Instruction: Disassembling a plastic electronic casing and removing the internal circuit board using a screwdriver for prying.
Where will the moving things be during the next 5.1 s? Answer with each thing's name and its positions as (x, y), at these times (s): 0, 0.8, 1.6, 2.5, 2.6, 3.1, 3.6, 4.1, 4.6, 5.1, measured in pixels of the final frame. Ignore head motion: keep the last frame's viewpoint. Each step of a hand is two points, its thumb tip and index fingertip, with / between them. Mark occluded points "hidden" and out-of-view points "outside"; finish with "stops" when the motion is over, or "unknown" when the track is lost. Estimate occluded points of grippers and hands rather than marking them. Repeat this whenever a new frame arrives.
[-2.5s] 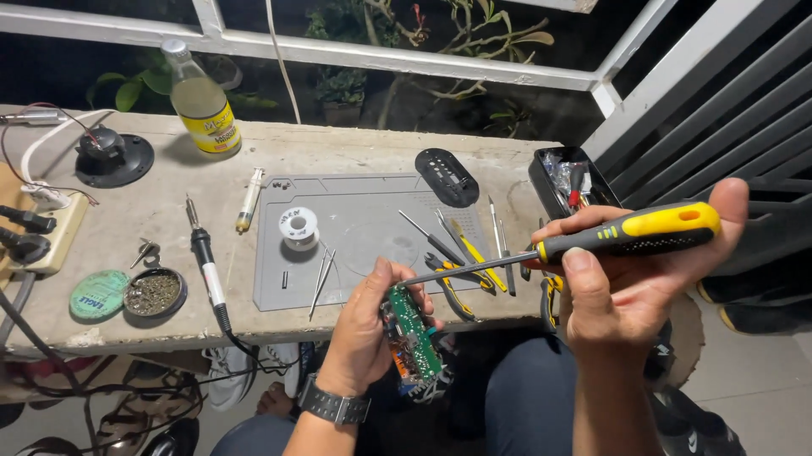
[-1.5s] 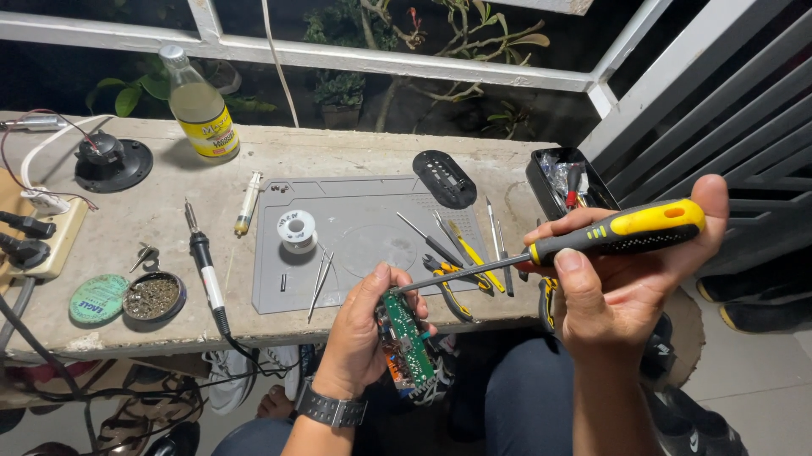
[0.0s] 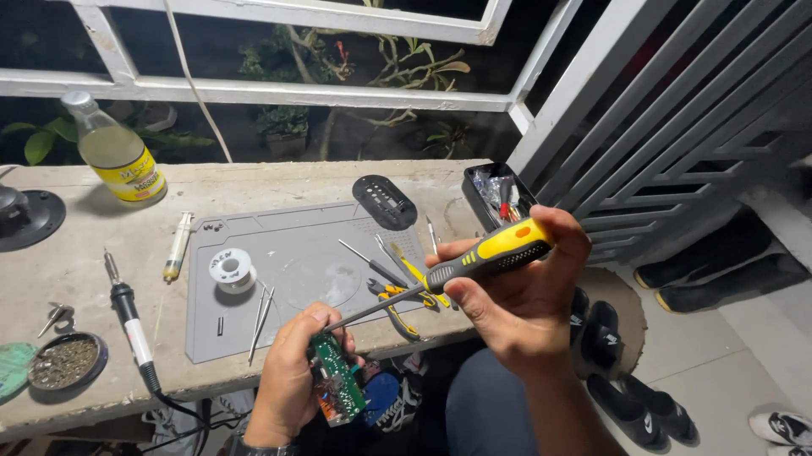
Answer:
yellow and black screwdriver: (454, 269) (469, 334) (468, 334) (490, 335) (488, 341) (468, 382) (462, 382) (456, 396) (448, 393) (446, 396)
green circuit board assembly: (336, 376) (332, 392) (334, 391) (294, 325) (284, 334) (291, 334) (292, 336) (298, 333) (299, 328) (293, 328)
left hand: (323, 315)/(336, 328) (335, 326)/(348, 348) (336, 322)/(349, 347) (273, 313)/(295, 264) (283, 321)/(299, 268) (309, 333)/(311, 272) (315, 332)/(313, 273) (325, 339)/(322, 286) (322, 334)/(319, 291) (318, 334)/(314, 290)
right hand: (453, 287)/(526, 222) (501, 323)/(479, 331) (500, 328)/(476, 327) (521, 345)/(502, 328) (521, 348)/(498, 333) (505, 390)/(484, 373) (498, 390)/(478, 373) (509, 411)/(465, 396) (488, 389)/(461, 382) (473, 409)/(451, 383)

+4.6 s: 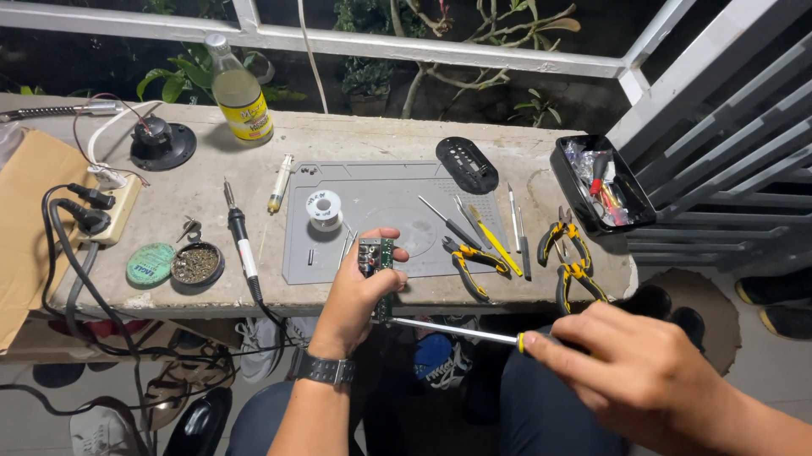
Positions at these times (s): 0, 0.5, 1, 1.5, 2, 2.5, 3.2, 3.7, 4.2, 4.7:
yellow and black screwdriver: (523, 342) (518, 346) (519, 349) (560, 237) (530, 160) (529, 178) stops
green circuit board assembly: (377, 269) (372, 267) (373, 267) (365, 262) (374, 263) (386, 252) (401, 244) (390, 245) (396, 238) (407, 227)
left hand: (398, 276)/(398, 238) (394, 276)/(393, 237) (397, 275)/(394, 235) (383, 250)/(377, 213) (363, 239)/(373, 214) (358, 245)/(364, 215) (379, 252)/(365, 224) (403, 269)/(352, 218) (405, 273)/(395, 250) (415, 274)/(418, 251)
right hand: (560, 351)/(532, 339) (540, 368)/(521, 339) (542, 367)/(513, 335) (562, 257)/(556, 219) (524, 183)/(528, 173) (413, 282)/(409, 239) (443, 248)/(431, 232) (432, 249)/(422, 226) (437, 247)/(430, 221) (445, 242)/(446, 216)

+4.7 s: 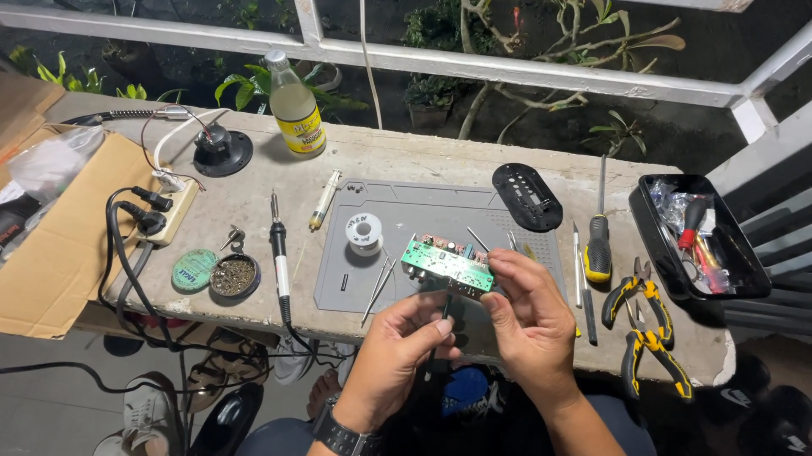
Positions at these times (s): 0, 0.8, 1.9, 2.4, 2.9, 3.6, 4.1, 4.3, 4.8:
green circuit board assembly: (448, 269) (480, 251) (454, 314) (451, 315) (446, 314) (444, 314) (447, 313) (451, 313) (455, 312)
left hand: (451, 322)/(459, 295) (464, 331)/(469, 316) (415, 300)/(417, 292) (419, 296)/(417, 291) (420, 295)/(417, 290) (421, 296)/(418, 293) (426, 302)/(424, 284) (448, 299)/(433, 279) (445, 298)/(436, 283)
right hand: (489, 295)/(493, 265) (527, 262)/(515, 262) (492, 282)/(475, 287) (489, 287)/(480, 284) (473, 307)/(472, 303) (471, 302)/(474, 306) (470, 299)/(474, 292) (471, 299)/(473, 291) (483, 294)/(474, 286)

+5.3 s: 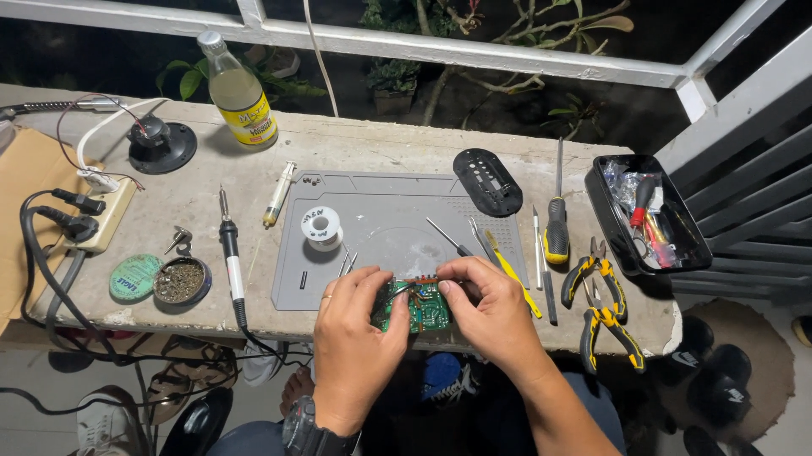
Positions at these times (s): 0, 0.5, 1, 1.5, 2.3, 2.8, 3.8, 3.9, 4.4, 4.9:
green circuit board assembly: (420, 305) (407, 306) stops
black oval plastic faceplate: (487, 182) (487, 182) (487, 182) (487, 182) (487, 182) (487, 182) (487, 182) (483, 179) (494, 178) (408, 291)
left hand: (398, 297)/(390, 278) (382, 293)/(375, 273) (286, 271)/(286, 256) (275, 273)/(303, 317) (332, 278)/(344, 267) (357, 287)/(343, 262) (350, 278)/(347, 266) (350, 277)/(348, 266) (351, 277)/(348, 265) (405, 325)/(378, 260)
right hand: (446, 285)/(438, 278) (454, 277)/(446, 274) (442, 289)/(435, 284) (479, 264)/(467, 283) (470, 272)/(461, 276) (461, 274)/(459, 262) (503, 193)/(517, 170) (487, 199)/(512, 167) (503, 186)/(514, 156) (457, 317)/(459, 266)

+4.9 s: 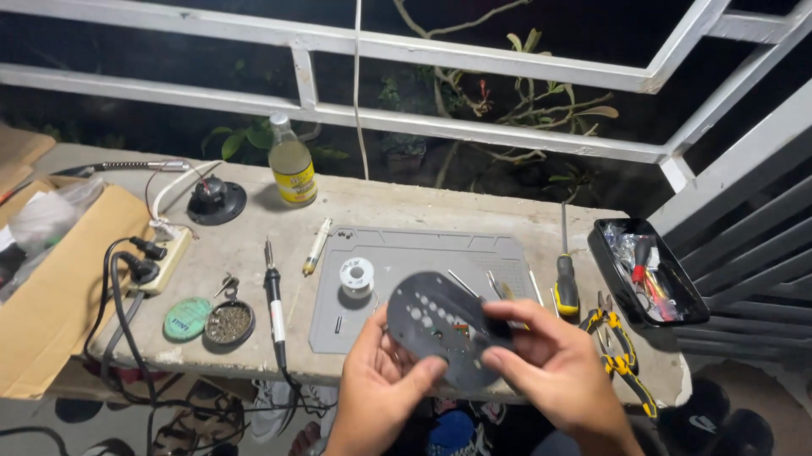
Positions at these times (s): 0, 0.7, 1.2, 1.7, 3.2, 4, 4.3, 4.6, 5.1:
black oval plastic faceplate: (448, 329) (530, 380) (511, 384) (481, 374) (529, 364) (540, 358) (536, 353) (529, 352) (497, 371)
left hand: (441, 363)/(414, 304) (539, 411)/(485, 319) (434, 338)/(462, 340) (413, 333)/(452, 359) outside outside (508, 451)/(530, 426) (482, 383)/(485, 356) (450, 354)/(458, 341)
right hand: (485, 359)/(484, 312) outside/(552, 415) (549, 393)/(548, 367) (493, 405)/(515, 340) (530, 317)/(519, 302) (540, 311)/(528, 303) (539, 310)/(528, 301) (534, 315)/(526, 298) (515, 329)/(510, 324)

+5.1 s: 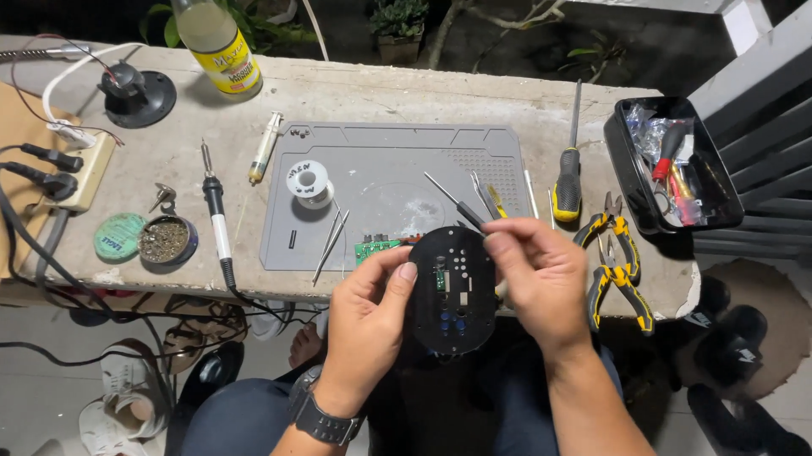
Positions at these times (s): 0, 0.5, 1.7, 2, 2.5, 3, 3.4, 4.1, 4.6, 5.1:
black oval plastic faceplate: (452, 290) (428, 275) (434, 304) (430, 297) (449, 250) (420, 303) (397, 278) (332, 239) (420, 276) (436, 268)
left hand: (410, 268)/(422, 253) (381, 266)/(387, 248) (394, 274)/(404, 259) (392, 268)/(404, 251) (441, 316)/(443, 301) (390, 267)/(410, 265) (354, 251)/(369, 234) (271, 234)/(282, 217) (380, 265)/(388, 258) (353, 252)/(351, 245)
right hand: (491, 237)/(486, 231) (442, 287)/(448, 235) (465, 271)/(487, 299) (487, 253)/(500, 203) (480, 249)/(471, 240) (442, 287)/(425, 281) (441, 293)/(454, 304) (473, 257)/(476, 290) (462, 265)/(457, 253) (480, 255)/(472, 245)

